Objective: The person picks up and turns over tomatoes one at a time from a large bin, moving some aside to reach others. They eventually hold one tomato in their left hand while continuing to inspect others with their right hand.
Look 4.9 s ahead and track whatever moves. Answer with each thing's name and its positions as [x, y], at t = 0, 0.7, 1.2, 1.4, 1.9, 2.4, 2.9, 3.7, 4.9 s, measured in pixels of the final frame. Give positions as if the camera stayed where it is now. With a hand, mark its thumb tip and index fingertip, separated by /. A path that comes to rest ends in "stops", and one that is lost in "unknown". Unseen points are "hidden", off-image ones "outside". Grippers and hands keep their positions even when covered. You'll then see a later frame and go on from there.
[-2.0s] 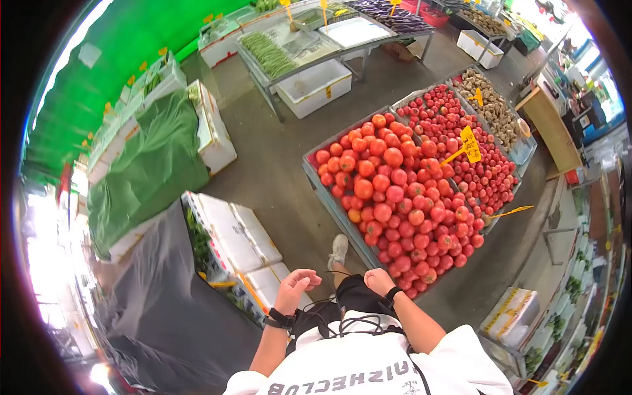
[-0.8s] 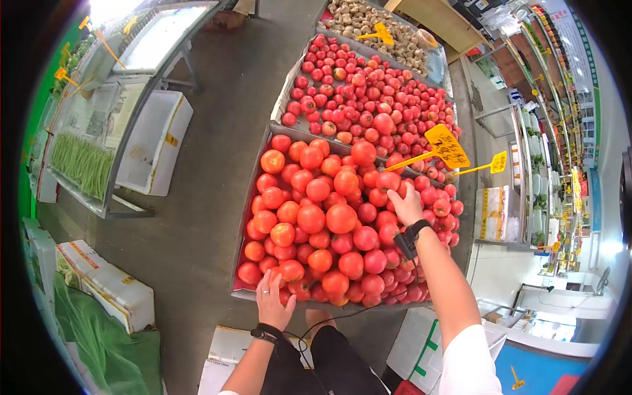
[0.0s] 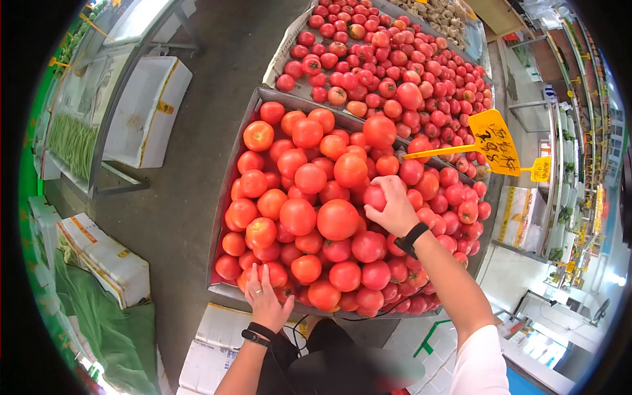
large red tomato: [379, 131] [379, 131] [376, 129] [378, 134] [382, 171] stops
red tomato: [420, 148] [420, 148] [420, 148] [420, 148] [420, 148] [420, 148] [418, 148] [417, 204] [399, 206]
left hand: [291, 299]/[262, 266] [289, 299]/[265, 265] [286, 300]/[262, 265] [288, 298]/[264, 265] [286, 299]/[264, 265] [283, 298]/[263, 264] [282, 294]/[265, 265] [281, 293]/[266, 264] [288, 281]/[267, 258]
right hand: [368, 207]/[377, 182] [375, 179]/[387, 160] [367, 146]/[386, 112] [370, 152]/[389, 117] [374, 188]/[391, 154] [432, 180]/[441, 163] [411, 156]/[420, 134] [410, 216]/[418, 187] [362, 268]/[372, 234]

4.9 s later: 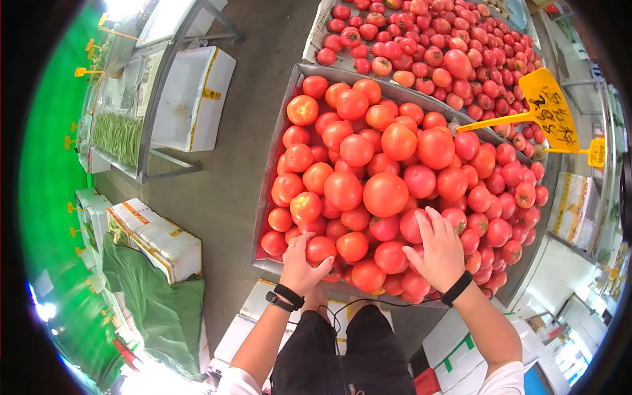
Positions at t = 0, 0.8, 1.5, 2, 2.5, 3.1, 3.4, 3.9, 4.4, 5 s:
red tomato: [320, 251] [301, 121] [310, 127] stops
red tomato: hidden hidden hidden [310, 206] [282, 245] [278, 237] [276, 238] [269, 240] [273, 239] hidden
pinkish-red tomato: [415, 226] [415, 226] [415, 226] [415, 226] [417, 225] [417, 246] [329, 270] [280, 223] [282, 215] [286, 218]
left hand: [330, 259]/[311, 234] [313, 133]/[299, 103] [312, 147]/[302, 112] [314, 223]/[312, 189] [272, 237]/[282, 225] [288, 246]/[271, 222] [284, 247]/[270, 223] [279, 251]/[267, 226] [276, 233]/[265, 211] [289, 234]/[280, 204]
right hand: [408, 249]/[421, 212] [411, 246]/[420, 207] [411, 244]/[421, 206] [408, 243]/[419, 204] [410, 242]/[421, 203] [406, 266]/[424, 223] [320, 290]/[333, 247] [276, 237]/[283, 205] [293, 232]/[297, 208] [305, 245]/[305, 227]

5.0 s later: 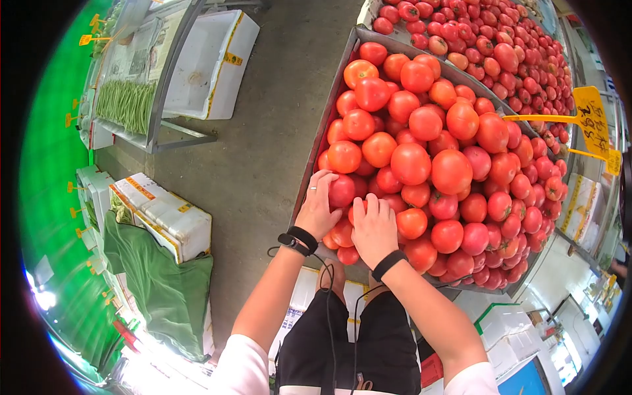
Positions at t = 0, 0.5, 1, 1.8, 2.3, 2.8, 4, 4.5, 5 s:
red tomato: hidden hidden [369, 206] [370, 185] [369, 182] stops
red tomato: [374, 246] [374, 246] [374, 246] [374, 246] [374, 246] hidden [356, 212] stops
left hand: [338, 208]/[334, 175] [341, 203]/[327, 168] [333, 224]/[332, 199] [369, 203]/[370, 171] [370, 204]/[368, 168] [376, 255]/[385, 234] [345, 253]/[327, 234] [358, 239]/[330, 228] [352, 246]/[329, 229]
right hand: [358, 221]/[360, 202] [357, 217]/[361, 196] [394, 210]/[412, 173] [434, 184]/[463, 149] [435, 185]/[464, 148] [453, 205]/[474, 175] [345, 222]/[371, 200] [345, 220]/[372, 200] [351, 225]/[369, 203]

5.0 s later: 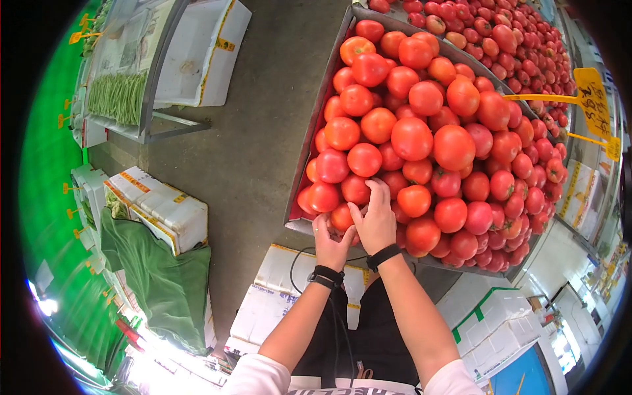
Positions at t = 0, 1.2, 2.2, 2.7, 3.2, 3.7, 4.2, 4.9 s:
small red tomato: hidden [364, 245] [352, 238] stops
orange-red tomato: [414, 200] [414, 200] [414, 200] [414, 201] [401, 220] [375, 215] stops
red tomato: [450, 214] [450, 214] [450, 214] [450, 214] [450, 214] [450, 214] [450, 214] [455, 231]
left hand: [352, 228]/[328, 210] [363, 247]/[357, 238] [355, 244]/[343, 229] [363, 246]/[337, 229] [344, 249]/[333, 235] [347, 255]/[341, 239] [351, 255]/[349, 241] [367, 256]/[370, 247]
right hand: [351, 205]/[369, 181] [359, 259]/[375, 231] [359, 248]/[364, 228] [402, 220]/[422, 190] [395, 234]/[411, 201] [374, 230]/[378, 200] [405, 240]/[420, 213] [442, 246]/[470, 213]

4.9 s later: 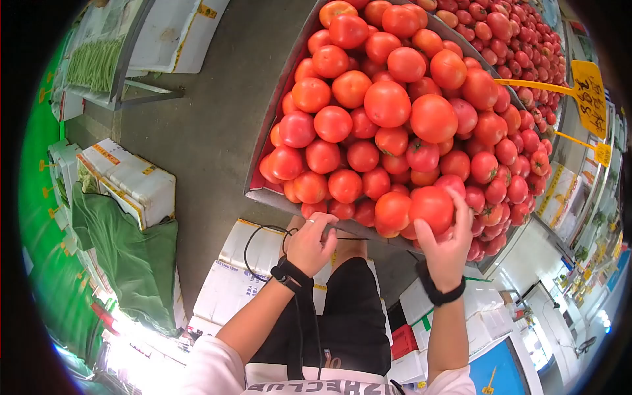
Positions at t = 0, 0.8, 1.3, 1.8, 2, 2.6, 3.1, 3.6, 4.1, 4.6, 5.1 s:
red tomato: [432, 208] [358, 217] [360, 211] hidden hidden hidden hidden hidden hidden hidden hidden
orange-red tomato: [393, 210] [394, 209] [392, 211] [354, 181] [345, 170] [350, 171] stops
very large orange-red tomato: [433, 118] [433, 118] [433, 118] [433, 118] [433, 118] [430, 118] [433, 116] [377, 109] [390, 118] [366, 124] [364, 46]
left hand: [331, 232]/[334, 222] [366, 223]/[343, 208] [362, 218]/[342, 203] [346, 228]/[339, 214] [324, 221]/[325, 214] [361, 201]/[345, 150] [361, 176]/[341, 126] [323, 103]/[342, 92] [332, 107]/[352, 103] [360, 115]/[361, 103] [381, 70]/[349, 19]
right hand: [416, 224]/[449, 190] [377, 243]/[397, 214] [380, 227]/[408, 193] [340, 198]/[372, 158] [332, 187]/[365, 147] [415, 134]/[442, 91] [454, 114]/[434, 95] [378, 117]/[385, 75] [426, 105]/[383, 92] [376, 144]/[379, 87] [374, 124]/[394, 77]

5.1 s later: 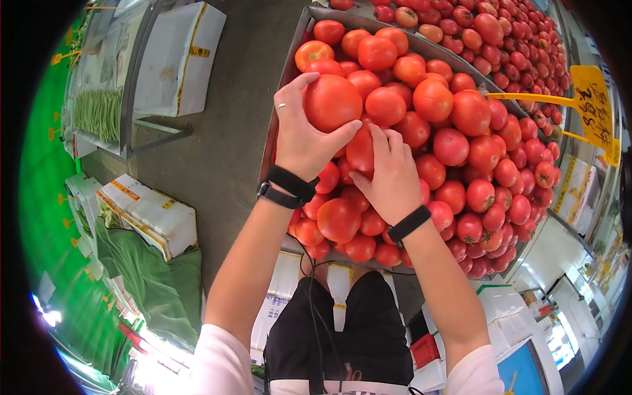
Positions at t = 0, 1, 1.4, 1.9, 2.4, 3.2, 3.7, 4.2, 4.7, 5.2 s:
large red tomato: [366, 149] [402, 161] [330, 192] [298, 187] [301, 196] [336, 177] [348, 186] [324, 174] [325, 161] [309, 189]
small red tomato: hidden [380, 183] [377, 187] [374, 190] [368, 161] [377, 167] [374, 157] [374, 185] [378, 183] [366, 155]
left hand: [354, 125]/[313, 76] [343, 157]/[325, 117] [347, 209]/[322, 168] [298, 192]/[291, 164] [297, 203]/[292, 173] [350, 190]/[331, 154] [363, 206]/[345, 161] [340, 185]/[322, 150] [343, 174]/[319, 138] [320, 202]/[303, 166]
right hand: [358, 175]/[372, 126] [389, 178]/[419, 134] [349, 223]/[361, 160] [366, 201]/[376, 174] [362, 176]/[372, 139] [378, 182]/[381, 148] [374, 174]/[374, 135] [373, 203]/[375, 167] [374, 205]/[384, 166] [363, 176]/[379, 134]

